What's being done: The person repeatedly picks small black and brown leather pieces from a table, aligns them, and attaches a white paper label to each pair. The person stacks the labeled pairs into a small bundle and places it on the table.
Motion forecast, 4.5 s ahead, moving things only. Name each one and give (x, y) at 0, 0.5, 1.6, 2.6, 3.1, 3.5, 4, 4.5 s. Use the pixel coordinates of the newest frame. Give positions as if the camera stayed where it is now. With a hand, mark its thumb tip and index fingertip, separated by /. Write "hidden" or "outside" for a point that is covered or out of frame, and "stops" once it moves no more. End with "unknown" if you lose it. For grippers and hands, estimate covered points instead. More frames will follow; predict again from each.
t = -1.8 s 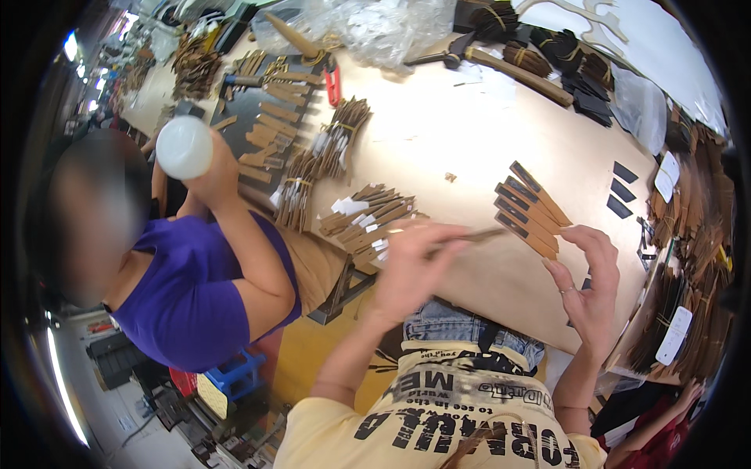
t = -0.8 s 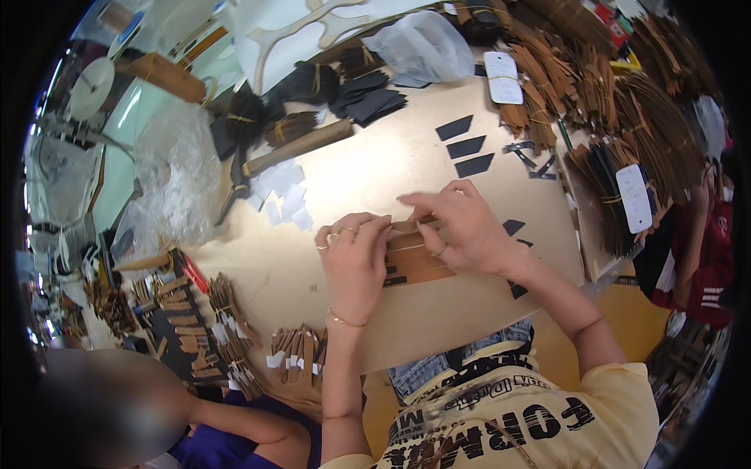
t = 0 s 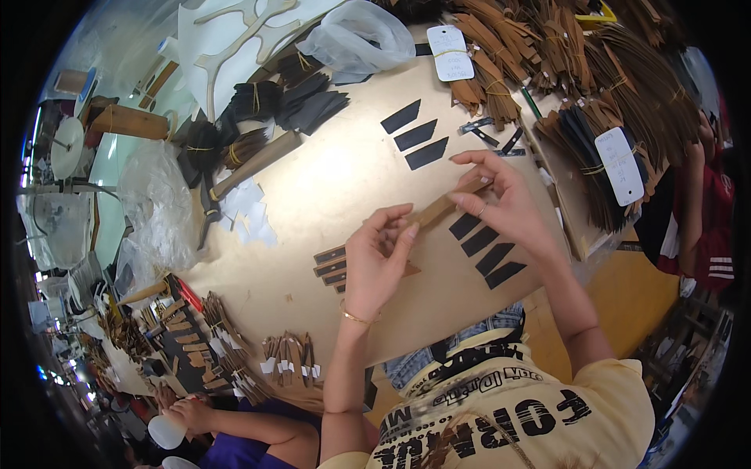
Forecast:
brown leather strip: (437, 210) (471, 235) (458, 232) (457, 233) (443, 243) (461, 228) stops
left hand: (415, 224)/(413, 211) (445, 260)/(442, 253) (432, 264)/(442, 242) (441, 266)/(451, 233) (446, 266)/(451, 236) (447, 264)/(451, 234) (447, 264)/(451, 234) (443, 258)/(451, 227)
right hand: (452, 201)/(448, 161) (485, 226)/(485, 209) (474, 220)/(480, 197) (474, 221)/(484, 196) (472, 253)/(462, 240) (485, 216)/(494, 189) (482, 214)/(496, 188) (494, 198)/(498, 179)

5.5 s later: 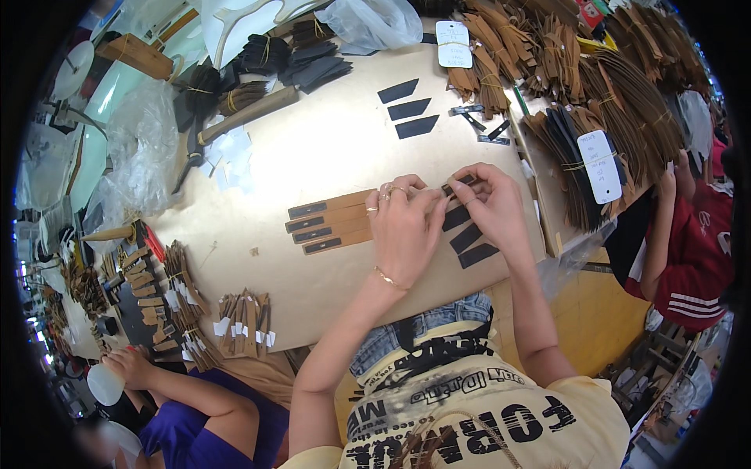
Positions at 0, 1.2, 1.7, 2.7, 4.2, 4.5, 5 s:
brown leather strip: (458, 189) (460, 184) (457, 185) (454, 188) (453, 201) (265, 296) (257, 320)
black leather piece: (456, 190) (453, 190) (450, 190) (454, 191) (448, 206) (261, 299) hidden
white paper label: hidden hidden (230, 166) (436, 198) hidden hidden hidden
left hand: (441, 201)/(436, 193) (257, 181)/(248, 183) (246, 177)/(236, 186) (410, 209)/(429, 200) (435, 212)/(439, 195) (275, 313)/(262, 300) (248, 318)/(235, 309)
right hand: (456, 184)/(456, 178) (465, 181)/(464, 179) (460, 180)/(460, 179) (458, 183)/(457, 181) (466, 206)/(470, 189) (399, 213)/(395, 192) (249, 175)/(239, 166)

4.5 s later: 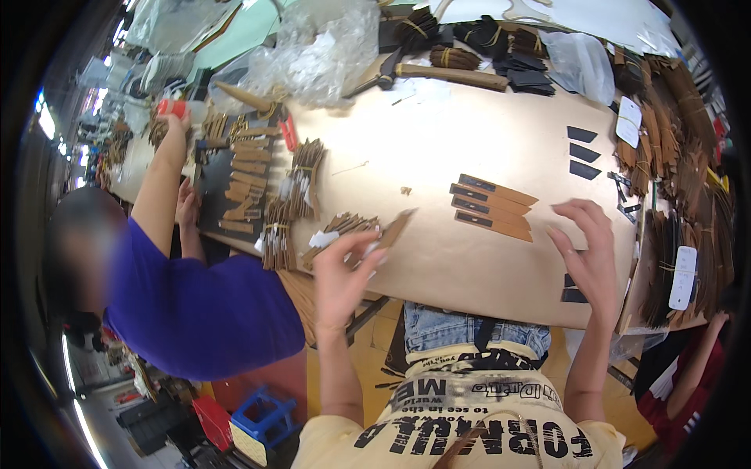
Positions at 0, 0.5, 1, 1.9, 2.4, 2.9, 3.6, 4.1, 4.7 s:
brown leather strip: (388, 234) (370, 251) hidden hidden hidden hidden hidden hidden hidden
brown leather strip: (494, 226) (494, 226) (491, 230) (485, 237) (532, 281) (532, 265) (553, 220) (555, 210) (555, 210)
black leather piece: (584, 170) (584, 170) (584, 170) (584, 170) (584, 170) (578, 204) (578, 198) stops
white paper label: hidden (414, 106) (464, 154) (431, 244) (496, 263) (500, 257) (517, 215) stops
left hand: (389, 254)/(381, 236) (362, 245)/(355, 230) (425, 222)/(415, 186) (440, 248)/(448, 225) (519, 283)/(515, 280) (525, 271)/(521, 273) (543, 216)/(540, 212) (542, 205)/(534, 199) (540, 206)/(533, 201)
right hand: (551, 228)/(556, 210) (422, 126)/(416, 112) (448, 156)/(433, 115) (504, 257)/(497, 226) (569, 252)/(568, 200) (566, 243)/(574, 213) (569, 223)/(572, 202) (571, 211)/(584, 195) (569, 212)/(586, 198)

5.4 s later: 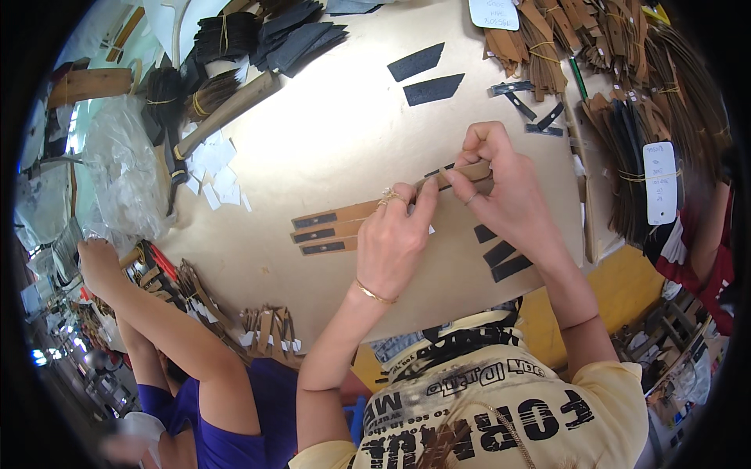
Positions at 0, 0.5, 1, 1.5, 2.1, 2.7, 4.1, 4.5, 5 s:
brown leather strip: (441, 179) (441, 180) (441, 180) (440, 178) (439, 177) (446, 172) (461, 168) (459, 166) (471, 158)
black leather piece: (440, 172) (440, 172) (440, 172) (440, 172) (465, 170) (448, 176) (468, 166) (462, 169) (470, 162)
white paper label: (429, 230) (426, 221) (427, 220) (426, 211) (401, 178) (413, 173) (428, 171) (422, 159) hidden
left hand: (415, 215)/(430, 183) (411, 213)/(429, 179) (413, 212)/(428, 178) (414, 205)/(426, 175) (431, 173)/(421, 173) (431, 174)/(417, 164) (422, 165)/(418, 118) (401, 177)/(413, 162) (444, 166)/(430, 135)
right hand: (451, 175)/(467, 146) (487, 171)/(498, 146) (486, 169)/(501, 144) (488, 170)/(488, 150) (446, 204)/(442, 171) (462, 173)/(460, 155) (460, 195)/(450, 170) (441, 209)/(434, 186) (482, 152)/(484, 133)

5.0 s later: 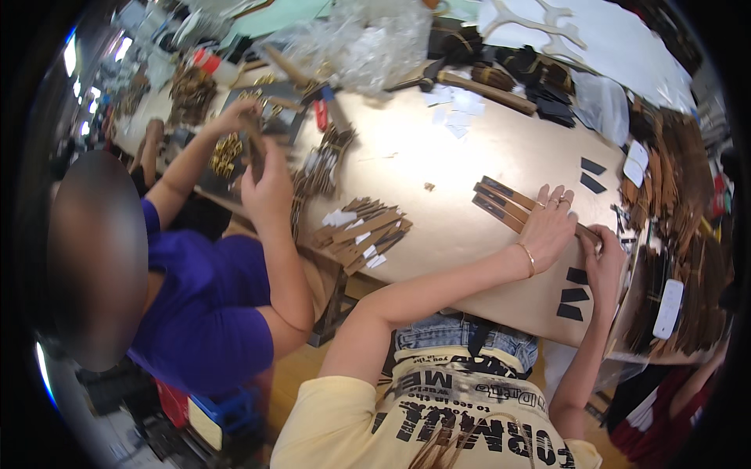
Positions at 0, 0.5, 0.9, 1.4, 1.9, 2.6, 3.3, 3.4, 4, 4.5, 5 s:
brown leather strip: (584, 233) (472, 247) (387, 239) hidden hidden hidden hidden hidden hidden hidden hidden
brown leather strip: (505, 216) (505, 216) (508, 218) (518, 245) (521, 252) (523, 254) (566, 252) (571, 239) (580, 221) stops
black leather piece: (584, 233) (472, 247) hidden hidden hidden hidden hidden hidden hidden hidden hidden
black leather piece: (593, 184) (593, 184) (593, 184) (593, 184) (593, 184) (588, 191) (579, 222) stops
left hand: (561, 233)/(568, 209) (458, 256)/(456, 244) (378, 228)/(372, 208) (495, 248)/(506, 234) (497, 246)/(502, 241) (495, 254)/(505, 248) (539, 256)/(553, 249) (546, 243)/(556, 232) (557, 220)/(553, 214) (556, 220)/(554, 215) (555, 224)/(559, 218)
right hand: (586, 238)/(594, 228) (537, 265)/(547, 249) (508, 242)/(510, 230) (518, 259)/(521, 239) (585, 269)/(591, 258) (563, 214)/(576, 194) (572, 261)/(569, 250) (568, 257)/(568, 247) (580, 235)/(582, 230) (583, 232)/(589, 223) (582, 233)/(592, 222)

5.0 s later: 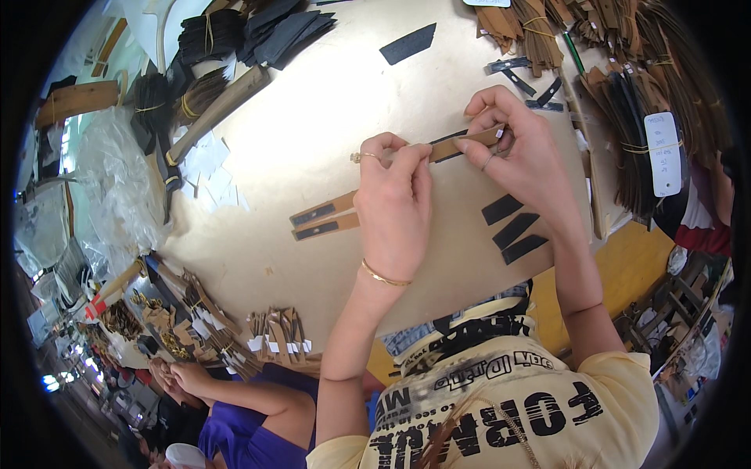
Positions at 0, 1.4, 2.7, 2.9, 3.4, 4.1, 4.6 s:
brown leather strip: (445, 149) (438, 158) (467, 134) (469, 127) (466, 125) (459, 131) (454, 131)
black leather piece: (449, 141) (468, 140) (457, 144) (457, 139) (454, 138) stops
white paper label: hidden hidden hidden hidden (214, 190) (212, 175) (423, 146)
left hand: (421, 165)/(421, 152) (418, 162)/(419, 131) (429, 159)/(420, 159) (283, 177)/(270, 178) (241, 186)/(233, 189) (233, 189)/(227, 183) (417, 174)/(417, 155)
right hand: (468, 143)/(473, 116) (453, 175)/(448, 137) (474, 128)/(489, 100) (478, 121)/(490, 102) (475, 118)/(487, 99) (465, 123)/(480, 100) (460, 124)/(474, 102)

